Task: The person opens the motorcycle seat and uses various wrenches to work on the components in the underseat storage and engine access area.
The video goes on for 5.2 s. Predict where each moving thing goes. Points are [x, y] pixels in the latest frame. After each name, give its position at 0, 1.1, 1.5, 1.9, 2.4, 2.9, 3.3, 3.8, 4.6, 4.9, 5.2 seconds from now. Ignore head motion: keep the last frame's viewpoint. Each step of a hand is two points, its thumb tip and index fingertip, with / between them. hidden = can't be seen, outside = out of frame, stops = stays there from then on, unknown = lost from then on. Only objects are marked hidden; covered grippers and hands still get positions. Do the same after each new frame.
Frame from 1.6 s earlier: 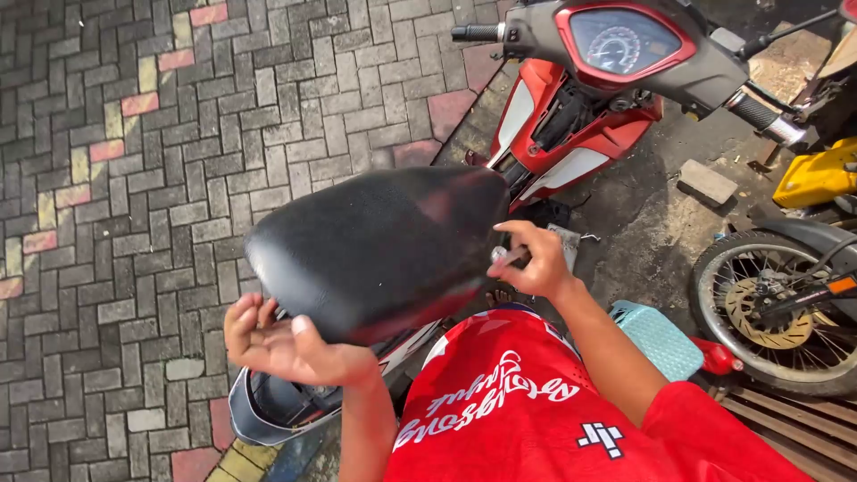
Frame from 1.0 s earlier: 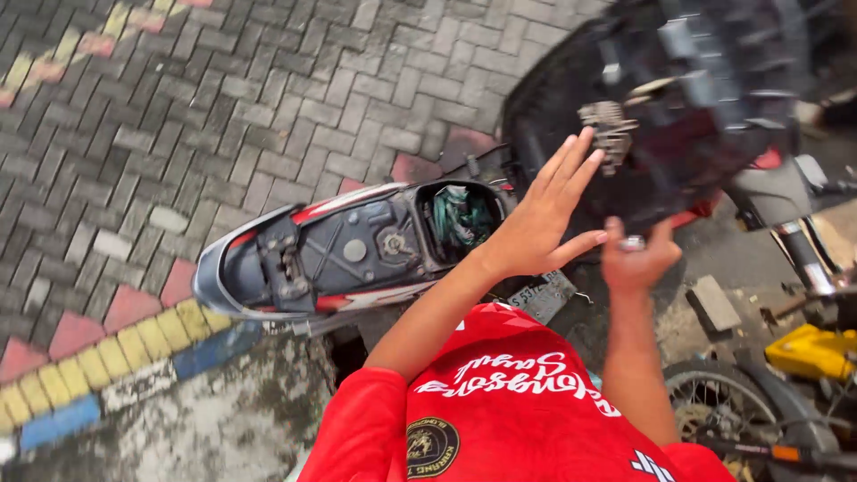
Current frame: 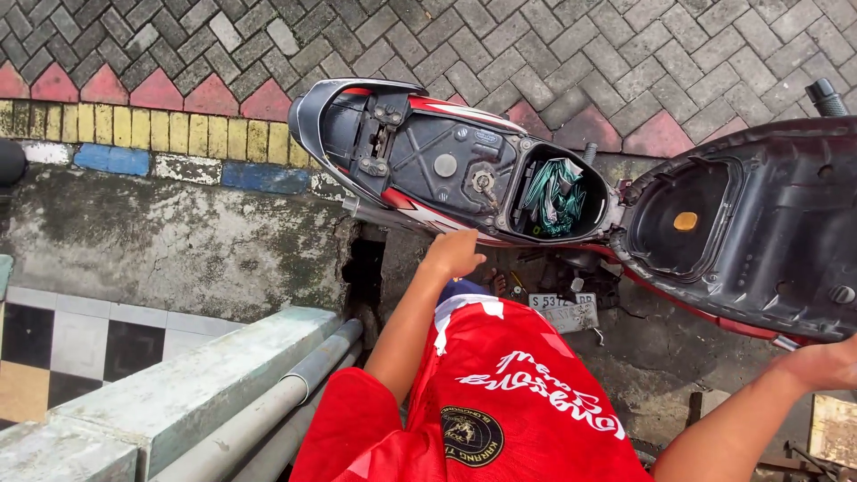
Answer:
silver offset ring wrench: hidden [480, 228] [451, 230] [442, 198] [376, 179] [365, 168] [376, 167] [380, 180] [403, 182] [394, 185] [393, 184]
left hand: [483, 258]/[474, 238] [305, 117]/[295, 126] [318, 119]/[308, 124] [320, 121]/[312, 123] [304, 96]/[298, 100] [351, 124]/[331, 82] [343, 123]/[326, 83] [332, 117]/[326, 81] stops

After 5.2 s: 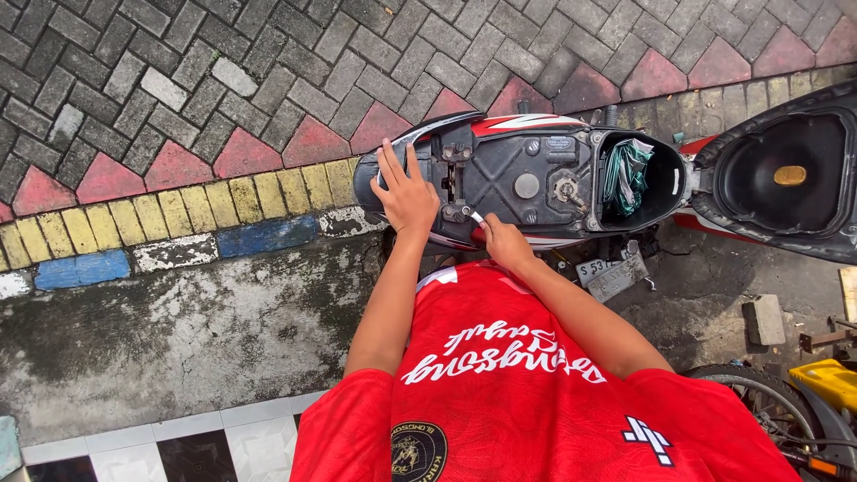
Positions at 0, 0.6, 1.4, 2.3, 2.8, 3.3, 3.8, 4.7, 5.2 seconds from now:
right hand: [484, 224]/[485, 227] [485, 227]/[487, 229] [486, 229]/[488, 245] [495, 235]/[502, 253] [490, 235]/[499, 251] [490, 237]/[499, 252] [489, 234]/[501, 249] [509, 252]/[519, 255] [515, 252]/[524, 251]

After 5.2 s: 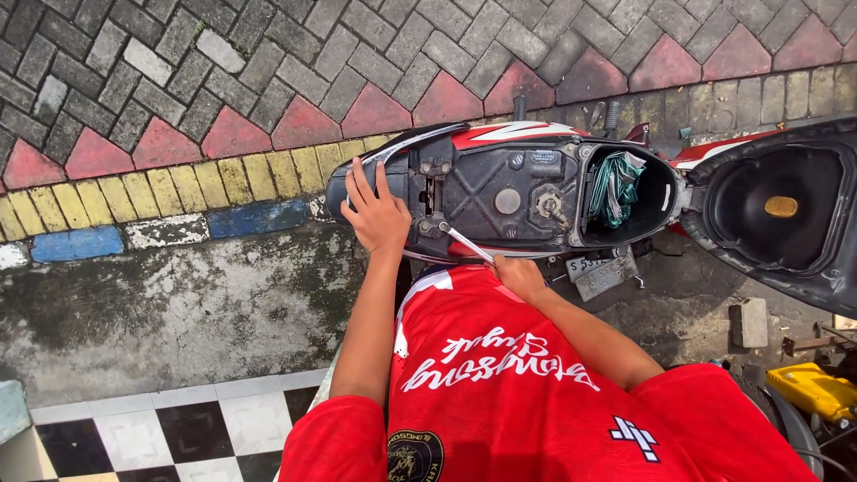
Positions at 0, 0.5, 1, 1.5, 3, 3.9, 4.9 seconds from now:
silver offset ring wrench: [475, 248] [486, 235] [485, 233] [486, 231] [475, 251] [478, 204] [490, 178]
right hand: [492, 270]/[502, 268] [507, 242]/[515, 238] [508, 243]/[517, 240] [510, 240]/[520, 238] [488, 265]/[494, 270] [492, 201]/[514, 187] [505, 190]/[528, 199]

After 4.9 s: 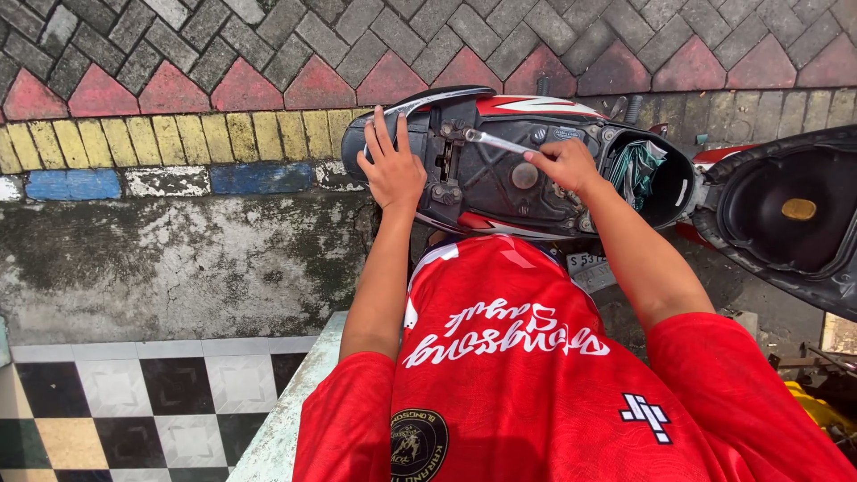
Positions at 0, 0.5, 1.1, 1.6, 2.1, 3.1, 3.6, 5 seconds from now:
silver offset ring wrench: [510, 146] [487, 206] [472, 221] [472, 214] [474, 214] [473, 213] [473, 213] [480, 199]
right hand: [525, 159]/[547, 171] [500, 221]/[504, 235] [484, 236]/[494, 245] [486, 226]/[493, 237] [486, 232]/[496, 237] [489, 232]/[499, 239] [492, 232]/[502, 238] [501, 207]/[511, 206]

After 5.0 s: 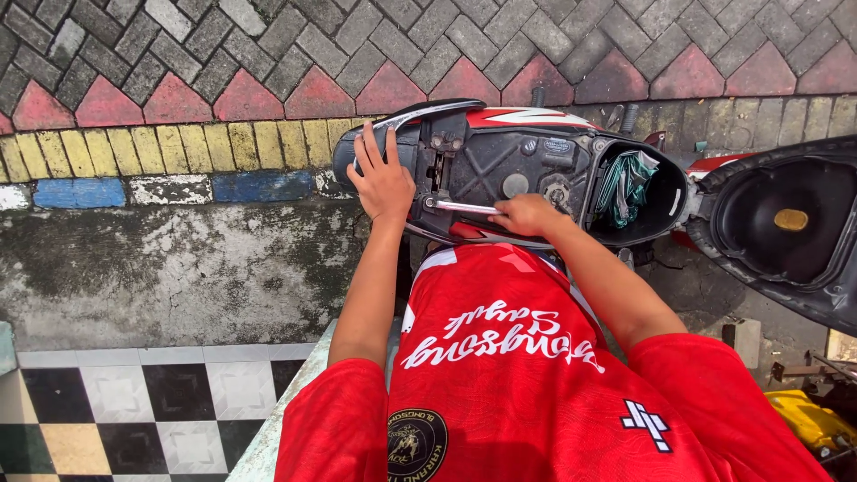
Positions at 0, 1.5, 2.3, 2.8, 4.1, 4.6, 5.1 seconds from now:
silver offset ring wrench: [473, 209] [530, 169] [500, 194] [474, 223] [493, 193] [471, 218] [469, 226]
left hand: [390, 162]/[389, 127] [396, 165]/[391, 129] [409, 171]/[412, 142] [431, 198]/[428, 193] [434, 191]/[425, 183] stops
right hand: [493, 217]/[504, 216] [516, 183]/[523, 192] [498, 216]/[495, 209] [481, 230]/[475, 236] [496, 192]/[500, 197] [478, 226]/[474, 237] [476, 232]/[472, 242]

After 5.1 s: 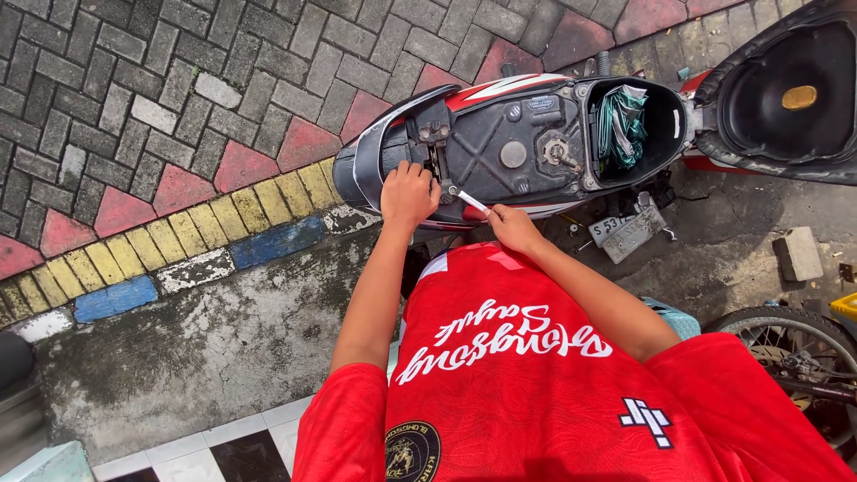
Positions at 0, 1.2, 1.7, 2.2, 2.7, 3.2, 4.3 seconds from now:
silver offset ring wrench: [479, 206] [473, 202] [469, 203] [473, 201] [475, 168] [481, 197] [475, 198]
right hand: [488, 210]/[488, 222] [479, 204]/[480, 209] [475, 207]/[478, 211] [475, 202]/[478, 208] [473, 167]/[478, 168] [486, 199]/[486, 203] [477, 198]/[480, 199]

